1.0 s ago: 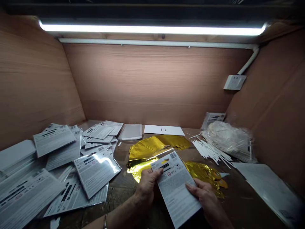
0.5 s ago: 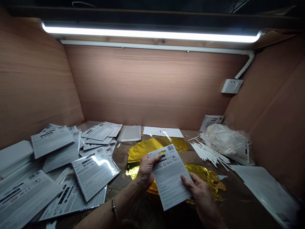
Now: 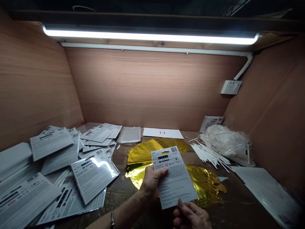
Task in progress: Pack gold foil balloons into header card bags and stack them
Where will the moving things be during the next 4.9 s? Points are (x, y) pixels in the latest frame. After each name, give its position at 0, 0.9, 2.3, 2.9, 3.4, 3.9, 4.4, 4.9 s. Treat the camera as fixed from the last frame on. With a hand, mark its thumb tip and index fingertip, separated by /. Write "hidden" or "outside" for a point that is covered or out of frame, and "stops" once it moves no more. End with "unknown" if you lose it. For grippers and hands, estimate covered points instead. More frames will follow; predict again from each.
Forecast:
printed header card bag: (173, 176) (166, 163) (162, 157) (163, 160) (167, 168) (166, 169) (165, 171) (166, 173)
white straw: hidden hidden (224, 162) (189, 169) hidden hidden hidden hidden
left hand: (170, 169)/(170, 164) (169, 165)/(167, 164) (166, 164)/(167, 166) (168, 174)/(169, 172) (169, 191)/(171, 181) (168, 190)/(170, 183) (180, 179)/(177, 166) (181, 181)/(177, 168)
right hand: (177, 198)/(178, 211) (193, 177)/(192, 183) (223, 155)/(226, 164) (198, 171)/(201, 182) (189, 184)/(187, 180) (193, 191)/(188, 195) (191, 189)/(187, 193) (192, 193)/(188, 198)

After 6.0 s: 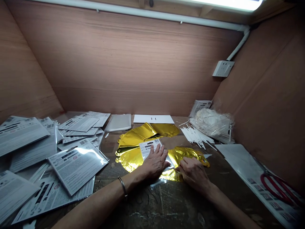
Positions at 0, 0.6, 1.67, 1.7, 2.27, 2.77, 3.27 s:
printed header card bag: (156, 156) (156, 157) (156, 161) (156, 161) (156, 163) (157, 162) (155, 163)
clear adhesive backing strip: hidden hidden (207, 194) (209, 194) (198, 211) hidden hidden
left hand: (170, 163)/(168, 151) (170, 164)/(168, 153) (170, 171)/(168, 156) (170, 171)/(168, 156) (189, 218)/(190, 210) (172, 214)/(184, 201) (153, 212)/(159, 176)
right hand: (179, 164)/(182, 170) (223, 156)/(217, 149) (193, 175)/(185, 168) (195, 175)/(187, 168) (193, 181)/(185, 174) (181, 171)/(171, 167) (175, 182)/(171, 182)

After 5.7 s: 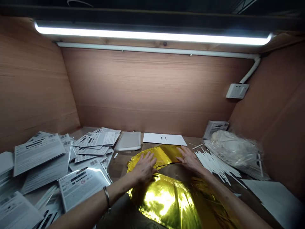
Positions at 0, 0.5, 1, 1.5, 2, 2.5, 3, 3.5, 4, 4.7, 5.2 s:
gold foil balloon: (157, 179) (150, 180) (151, 179) (154, 165) (156, 169) (173, 187) (186, 211) (187, 208) (185, 207) (187, 213) (191, 211)
left hand: (156, 168)/(156, 157) (163, 171)/(160, 159) (163, 169)/(159, 157) (156, 147)/(159, 150) (154, 148)/(156, 150) (148, 156)/(151, 151) (140, 167)/(142, 161) (168, 197)/(166, 174) unknown
right hand: (178, 157)/(178, 148) (174, 153)/(172, 151) (177, 149)/(171, 148) (175, 151)/(170, 146) (180, 150)/(180, 155) (201, 178)/(198, 179) outside outside outside/(199, 205) outside/(214, 219) outside/(211, 218)

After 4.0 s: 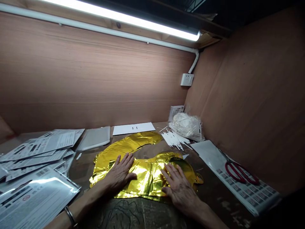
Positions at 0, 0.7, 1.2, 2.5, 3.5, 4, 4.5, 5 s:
gold foil balloon: (148, 176) (149, 180) (151, 176) (154, 172) (143, 174) (146, 170) (140, 171) (139, 171)
right hand: (163, 189)/(160, 171) (175, 194)/(170, 176) (172, 195)/(168, 176) (136, 197)/(138, 182) (161, 164)/(156, 163) (161, 160)/(164, 165) (159, 164)/(162, 171) (159, 170)/(163, 172)

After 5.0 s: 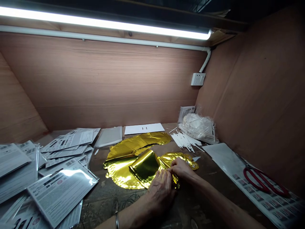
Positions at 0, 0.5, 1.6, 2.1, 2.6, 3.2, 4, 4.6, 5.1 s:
gold foil balloon: (150, 169) (152, 168) (158, 175) (158, 174) (155, 174) (160, 171) (161, 173) (160, 178) (161, 180)
left hand: (174, 190)/(173, 175) (162, 187)/(167, 174) (154, 172)/(154, 166) (155, 171)/(152, 165) (150, 172)/(147, 166) (157, 185)/(160, 172) (151, 182)/(156, 180) (158, 197)/(160, 182) (179, 204)/(175, 188)
right hand: (169, 170)/(173, 172) (170, 174)/(174, 178) (164, 152)/(158, 149) (163, 172)/(165, 171) (164, 169)/(165, 170) (170, 165)/(167, 160) (178, 175)/(166, 161) (181, 184)/(165, 179) (183, 193)/(170, 184)

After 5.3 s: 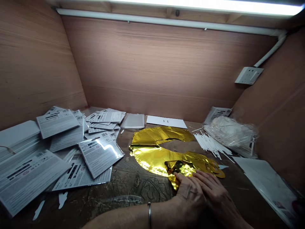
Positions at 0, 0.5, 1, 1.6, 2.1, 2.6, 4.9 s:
gold foil balloon: (180, 174) (192, 173) (177, 175) (175, 179) (174, 173) (174, 175) hidden
left hand: (202, 202)/(197, 184) (186, 187)/(190, 180) (175, 183)/(174, 187) (165, 191)/(171, 189) (162, 178)/(164, 186) (161, 175)/(163, 173) (155, 119)/(155, 120)
right hand: (200, 190)/(190, 178) (201, 184)/(193, 184) (186, 187)/(178, 183) (186, 196)/(175, 194) (184, 182)/(184, 189) (185, 180)/(185, 181) unknown

